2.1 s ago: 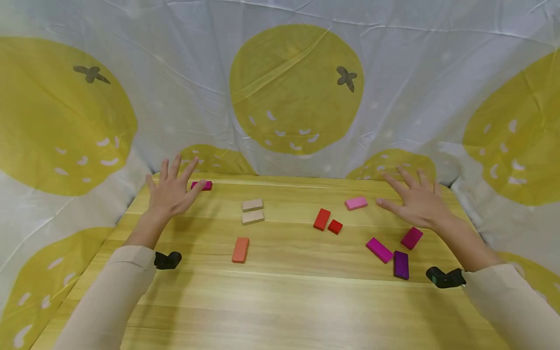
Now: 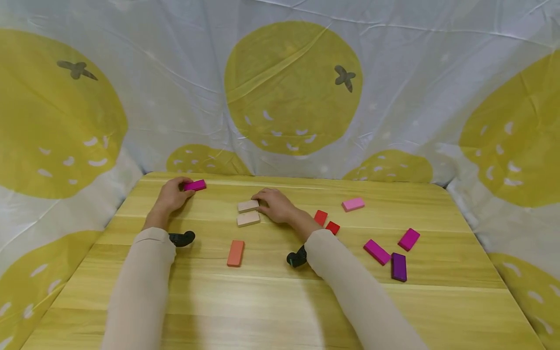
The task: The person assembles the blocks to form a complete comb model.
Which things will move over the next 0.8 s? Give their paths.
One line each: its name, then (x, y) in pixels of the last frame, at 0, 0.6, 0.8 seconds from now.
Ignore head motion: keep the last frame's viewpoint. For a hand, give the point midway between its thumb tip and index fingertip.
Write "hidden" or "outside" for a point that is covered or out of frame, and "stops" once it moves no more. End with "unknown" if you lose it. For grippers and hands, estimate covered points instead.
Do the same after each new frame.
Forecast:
magenta rectangular block: (195, 186) (211, 182) (223, 184)
plain wooden block: (248, 206) (263, 197) (275, 193)
left hand: (187, 186) (201, 184) (214, 186)
right hand: (247, 204) (262, 195) (274, 191)

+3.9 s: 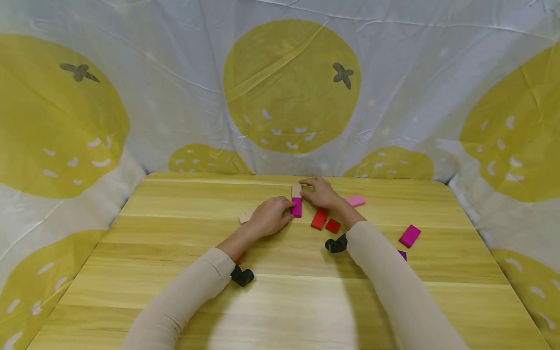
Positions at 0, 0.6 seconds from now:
left hand: (289, 211) (266, 204)

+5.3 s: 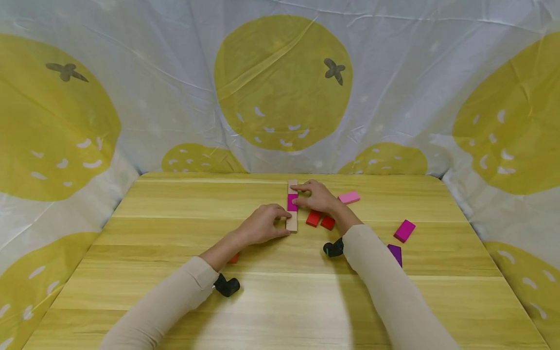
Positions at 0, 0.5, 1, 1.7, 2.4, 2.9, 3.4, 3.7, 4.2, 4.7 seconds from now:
small red square block: (328, 223) (328, 223) (328, 223) (328, 223) (328, 223) (328, 223) (328, 223) (328, 222) (325, 224) (303, 240)
left hand: (285, 226) (286, 226) (286, 226) (284, 212) (290, 200) stops
right hand: (286, 194) (286, 194) (286, 194) (290, 187) (316, 195) (323, 219) (322, 225) (321, 224) (318, 227) (297, 245)

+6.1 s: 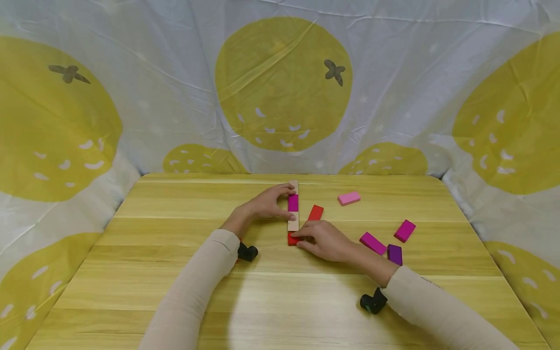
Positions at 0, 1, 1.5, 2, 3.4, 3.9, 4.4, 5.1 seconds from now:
red rectangular block: (315, 215) (315, 215) (315, 215) (315, 216) (311, 226) (303, 250) (295, 256) (293, 254)
right hand: (288, 243) (288, 241) (293, 235) (310, 219) (305, 228) (296, 253) (289, 260) (287, 260)

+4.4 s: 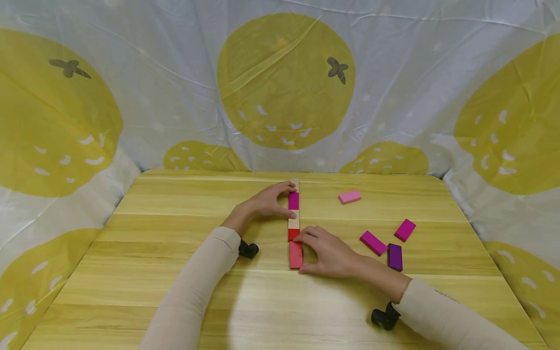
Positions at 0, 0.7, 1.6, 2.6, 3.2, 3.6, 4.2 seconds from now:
right hand: (290, 258) (287, 258) (286, 244) (284, 258) (288, 238) stops

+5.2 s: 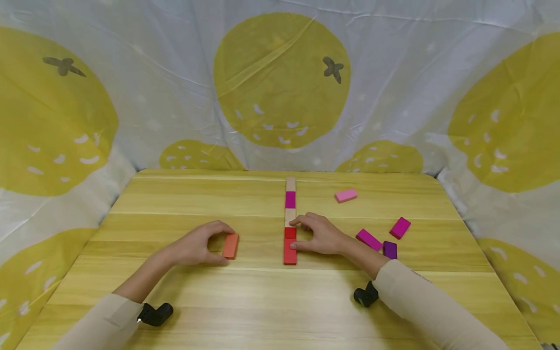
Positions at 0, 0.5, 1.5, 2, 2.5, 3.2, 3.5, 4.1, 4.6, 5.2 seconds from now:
orange rectangular block: (230, 246) (242, 253) (283, 283) (287, 280) stops
left hand: (226, 249) (238, 255) (280, 286) (282, 288) (285, 286) (284, 270) (280, 239) (283, 215) (286, 199) (285, 199)
right hand: (284, 237) (284, 237) (284, 237) (284, 237) (284, 237) (285, 237) (284, 237) (297, 222) (333, 216) (354, 201)

